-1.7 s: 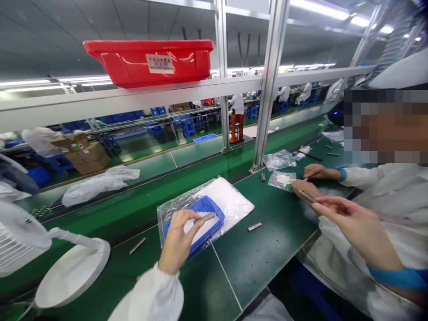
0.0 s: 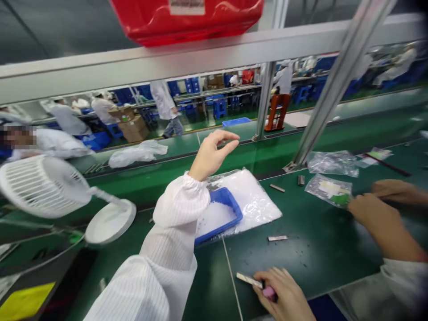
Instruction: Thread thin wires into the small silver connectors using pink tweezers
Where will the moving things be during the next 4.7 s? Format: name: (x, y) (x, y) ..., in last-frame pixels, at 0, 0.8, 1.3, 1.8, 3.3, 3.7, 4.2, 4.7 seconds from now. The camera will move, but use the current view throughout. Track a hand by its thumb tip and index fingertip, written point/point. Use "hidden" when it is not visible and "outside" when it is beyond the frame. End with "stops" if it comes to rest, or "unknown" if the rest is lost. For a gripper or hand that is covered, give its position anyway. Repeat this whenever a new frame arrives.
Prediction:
pink tweezers: (267, 292) (307, 293) (269, 270) (218, 210) (215, 216) (207, 256) (207, 267) (206, 267)
small silver connector with thin wires: (249, 280) (210, 293) (207, 285) stops
left hand: (235, 145)/(237, 142) (195, 299)/(197, 281) (205, 288)/(205, 285) (202, 286)/(202, 283) (202, 286)/(200, 278) (205, 288)/(201, 280) stops
right hand: (251, 285)/(249, 288) (283, 285)/(278, 275) (254, 261)/(252, 266) (210, 215)/(212, 214) (209, 220)/(212, 221) (198, 262)/(196, 262) (199, 274)/(195, 276) (199, 274)/(195, 274)

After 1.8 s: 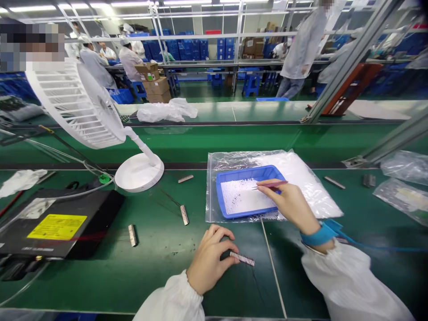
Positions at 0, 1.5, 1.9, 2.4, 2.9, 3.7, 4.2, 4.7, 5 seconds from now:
pink tweezers: (270, 185) (260, 191) (260, 233) (253, 243) (252, 244) stops
right hand: (260, 188)/(258, 188) (252, 194)/(253, 196) (248, 237)/(243, 236) (242, 248)/(237, 249) (243, 249)/(237, 247) (244, 248)/(239, 249) (243, 248)/(238, 249) stops

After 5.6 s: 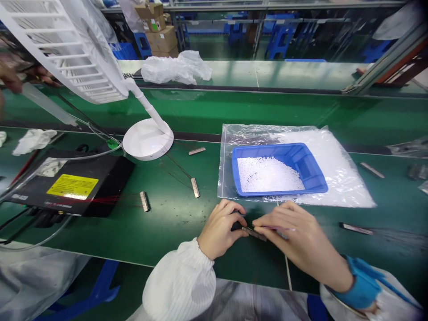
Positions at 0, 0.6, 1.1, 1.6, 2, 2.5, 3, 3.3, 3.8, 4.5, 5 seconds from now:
pink tweezers: (273, 227) (266, 172) (263, 167) (262, 166) (264, 166) (278, 225) (274, 228) (277, 227) (275, 227) (275, 227) (270, 227)
right hand: (261, 224)/(256, 225) (256, 175)/(256, 176) (255, 171)/(254, 174) (254, 170)/(254, 173) (256, 169)/(255, 172) (265, 226)/(258, 226) (260, 228)/(254, 227) (263, 227)/(256, 227) (261, 228)/(257, 229) stops

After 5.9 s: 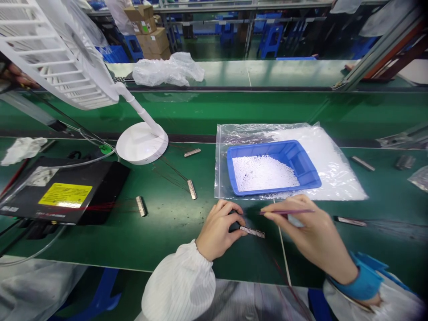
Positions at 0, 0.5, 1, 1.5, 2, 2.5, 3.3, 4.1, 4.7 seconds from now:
pink tweezers: (286, 212) (264, 168) (264, 166) (265, 167) (264, 166) (262, 167) (274, 219) (268, 223) (263, 226)
right hand: (269, 214)/(264, 210) (255, 171)/(255, 173) (254, 171)/(254, 174) (256, 171)/(255, 174) (255, 171)/(254, 174) (255, 171)/(254, 174) (262, 222)/(256, 222) (257, 225)/(252, 226) (254, 226)/(249, 230)

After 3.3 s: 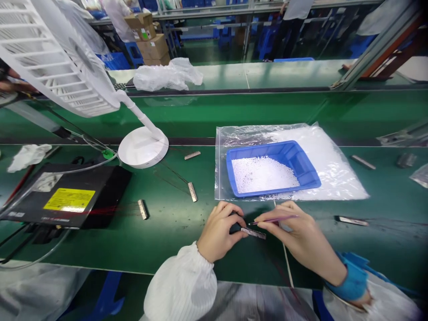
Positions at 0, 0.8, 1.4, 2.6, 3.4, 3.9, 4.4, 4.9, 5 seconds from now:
pink tweezers: (274, 220) (268, 224) (263, 227) (267, 226) (268, 224) (270, 223) (264, 228) (269, 226) (270, 227)
right hand: (262, 223)/(256, 223) (257, 226)/(252, 227) (254, 228)/(250, 231) (255, 229)/(251, 232) (257, 227)/(251, 230) (257, 226)/(252, 227) (255, 230)/(250, 233) stops

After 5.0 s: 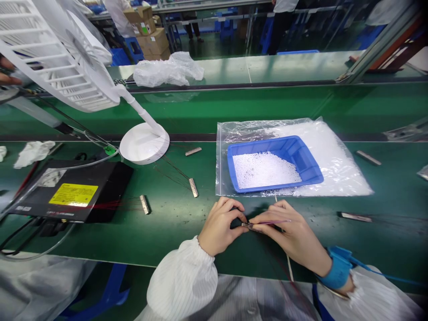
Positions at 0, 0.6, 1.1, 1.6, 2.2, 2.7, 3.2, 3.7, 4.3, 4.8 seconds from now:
pink tweezers: (271, 222) (263, 224) (263, 224) (267, 221) (265, 221) (266, 219) (263, 221) (270, 218) (309, 181) (269, 164)
right hand: (256, 225)/(251, 225) (253, 225)/(249, 226) (254, 225)/(250, 227) (257, 222)/(253, 225) (253, 223)/(250, 225) (255, 222)/(253, 225) (253, 222)/(250, 225) (259, 221)/(255, 222) (285, 185)/(280, 183) (258, 168)/(259, 169)

